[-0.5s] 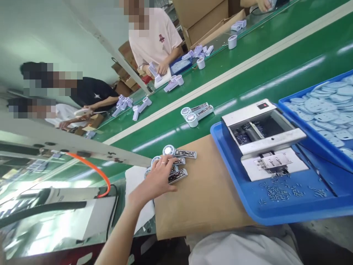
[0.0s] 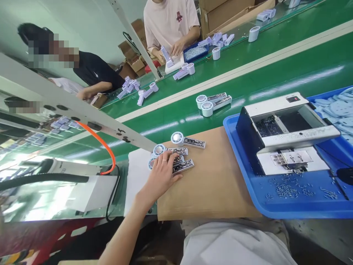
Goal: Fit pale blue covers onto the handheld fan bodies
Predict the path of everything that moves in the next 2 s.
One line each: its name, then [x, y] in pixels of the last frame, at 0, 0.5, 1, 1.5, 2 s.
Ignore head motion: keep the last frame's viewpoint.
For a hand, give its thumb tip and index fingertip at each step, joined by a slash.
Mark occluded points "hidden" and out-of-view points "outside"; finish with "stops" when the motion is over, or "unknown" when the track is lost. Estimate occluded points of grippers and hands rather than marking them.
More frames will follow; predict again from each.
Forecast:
pair of pale blue fan bodies: [173, 163] [189, 176] [225, 186] [223, 180] [226, 180]
pale blue cover: hidden [272, 196] [242, 169] [224, 169] [228, 169]
pale blue cover: hidden hidden [259, 178] [241, 172] [258, 167]
left hand: [179, 174]/[179, 157] [200, 192]/[194, 172] [242, 202]/[225, 167] [234, 191]/[216, 162] [245, 187]/[229, 175]

